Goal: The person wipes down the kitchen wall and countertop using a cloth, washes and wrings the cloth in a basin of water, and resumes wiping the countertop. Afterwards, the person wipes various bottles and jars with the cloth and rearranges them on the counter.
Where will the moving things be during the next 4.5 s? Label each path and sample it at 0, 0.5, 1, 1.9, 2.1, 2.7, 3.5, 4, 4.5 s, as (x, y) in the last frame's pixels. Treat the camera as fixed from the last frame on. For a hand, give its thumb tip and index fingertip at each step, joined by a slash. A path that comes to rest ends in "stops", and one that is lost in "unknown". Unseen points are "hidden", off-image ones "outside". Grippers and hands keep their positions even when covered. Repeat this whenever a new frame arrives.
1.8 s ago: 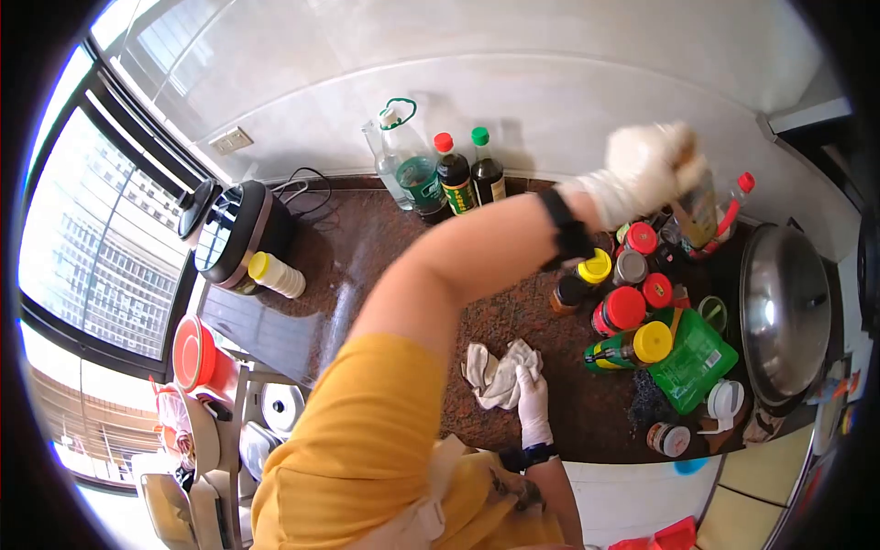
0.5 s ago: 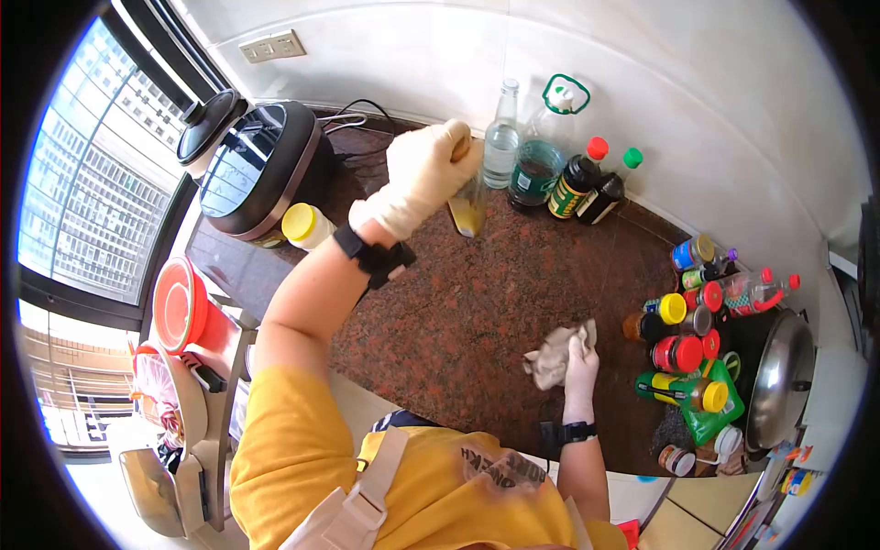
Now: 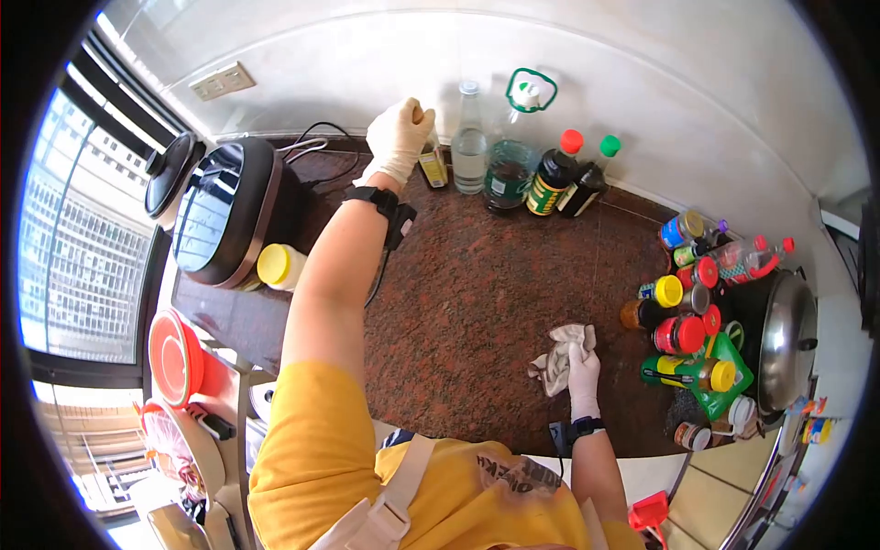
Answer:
white cleaning cloth: (561, 357) (560, 356) (565, 358) (607, 410) (600, 411) (548, 365) (489, 394) (557, 377) (557, 376)
small clear bottle with red cap: (734, 253) (734, 253) (734, 253) (738, 254) (765, 235) (544, 338) (478, 357) (411, 176) (416, 142)
left hand: (432, 106)/(415, 116) (436, 94)/(430, 95) (687, 235)/(680, 225) (766, 248)/(758, 234) (795, 234)/(787, 224) (549, 303)/(539, 299) (458, 318)/(450, 305) (416, 134)/(393, 136) (416, 106)/(381, 99)
right hand: (572, 341)/(570, 339) (571, 341)/(566, 341) (578, 348)/(568, 349) (615, 405)/(605, 405) (612, 401)/(601, 407) (573, 346)/(575, 317) (523, 339)/(486, 335) (576, 350)/(583, 339) (568, 354)/(576, 342)

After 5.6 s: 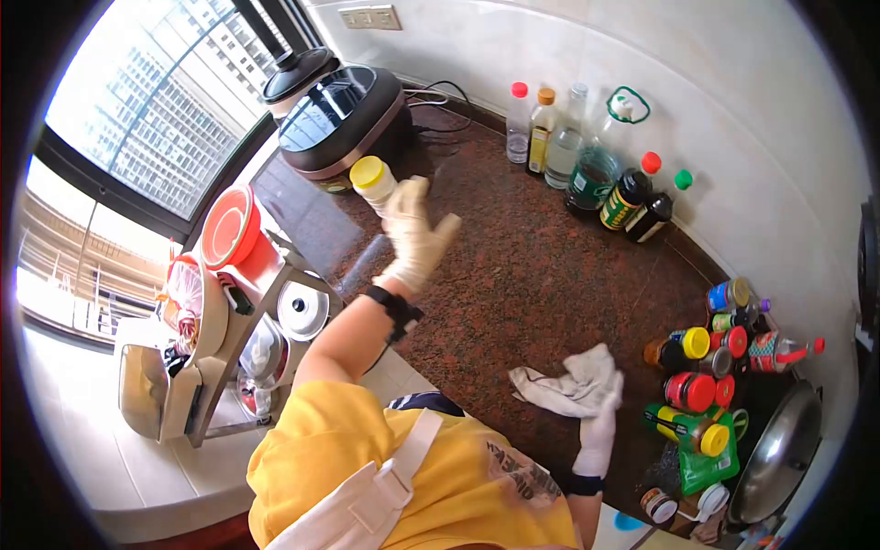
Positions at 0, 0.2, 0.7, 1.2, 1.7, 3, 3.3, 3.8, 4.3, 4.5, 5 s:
white cleaning cloth: (571, 385) (573, 362) (534, 271) (504, 282) (541, 289) (505, 317) (524, 335) (549, 333) (573, 332) (592, 333) (596, 329)
white jar with yellow lid: (377, 186) (379, 188) (452, 224) (485, 342) (518, 349) (503, 348) (516, 351) (519, 347) (510, 269) (454, 157) (486, 116)
left hand: (455, 218)/(425, 182) (389, 195)/(343, 183) (432, 222)/(461, 197) (484, 346)/(504, 336) (496, 365)/(539, 337) (521, 364)/(535, 350) (530, 369)/(547, 346) (526, 369)/(545, 332) (521, 295)/(526, 255) (477, 169)/(455, 145) (486, 141)/(478, 131)
right hand: (618, 393)/(613, 362) (629, 352)/(618, 331) (570, 271)/(576, 247) (509, 301)/(517, 273) (567, 267)/(541, 282) (522, 345)/(528, 318) (558, 340)/(558, 340) (528, 358)/(547, 325) (583, 322)/(596, 306) (570, 357)/(599, 325) (573, 352)/(609, 325)

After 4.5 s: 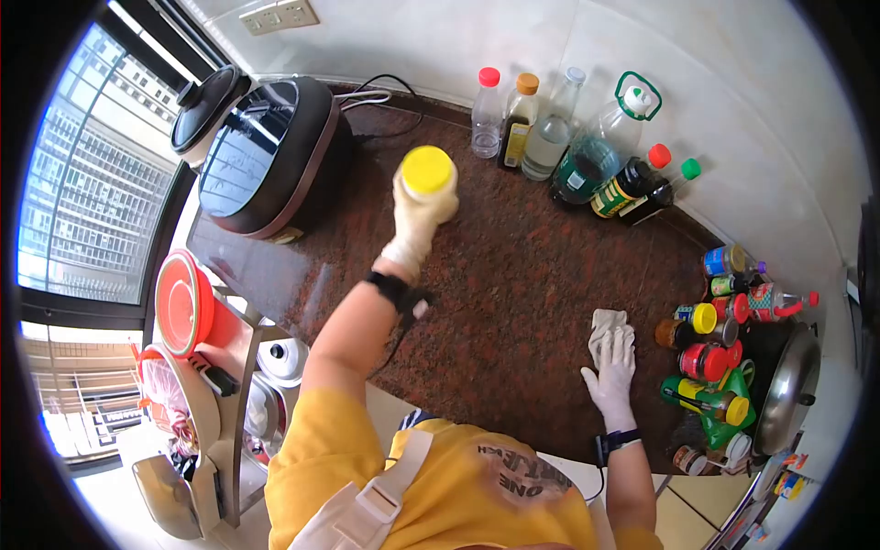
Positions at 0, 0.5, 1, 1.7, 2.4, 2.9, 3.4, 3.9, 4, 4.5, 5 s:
white cleaning cloth: (608, 334) (609, 328) (626, 364) (723, 449) (649, 381) (624, 406) (645, 407) (664, 421) (663, 430) (660, 411) (704, 390)
white jar with yellow lid: (428, 183) (443, 111) stops
green sauce bottle with yellow cap: (705, 400) (705, 400) (705, 400) (686, 435) (658, 431) (650, 238) (645, 222) stops
large bottle with red cap and handle: (777, 302) (777, 302) (777, 302) (777, 302) (777, 302) (777, 302) (777, 302) (787, 298) (786, 301) (800, 296) (673, 356)
left hand: (456, 188)/(420, 160) (446, 140)/(433, 127) (666, 348)/(692, 321) (696, 451)/(729, 423) (671, 445)/(708, 410) (672, 259)/(680, 211) (734, 301)/(767, 281) (793, 323)/(789, 307) (792, 320)/(787, 307) (811, 308)/(807, 305) (695, 376)/(688, 343)
right hand: (589, 361)/(613, 325) (590, 355)/(623, 323) (638, 373)/(642, 358) (703, 465)/(715, 445) (658, 395)/(652, 379) (651, 414)/(642, 400) (653, 421)/(653, 410) (670, 421)/(664, 414) (669, 423)/(664, 411) (677, 423)/(665, 408) (709, 411)/(700, 368)

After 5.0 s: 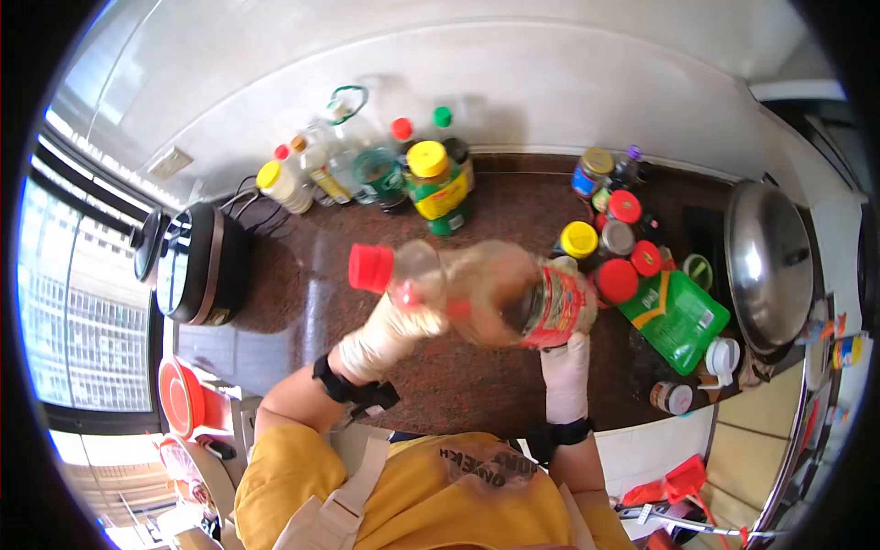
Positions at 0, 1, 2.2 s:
white cleaning cloth: (575, 313) (414, 249) (514, 318)
large bottle with red cap and handle: (484, 291) (474, 306) (389, 207)
left hand: (447, 299)/(446, 270) (460, 320)/(455, 294) (368, 211)/(368, 192)
right hand: (583, 335)/(567, 292) (457, 273)/(447, 248) (514, 341)/(529, 317)

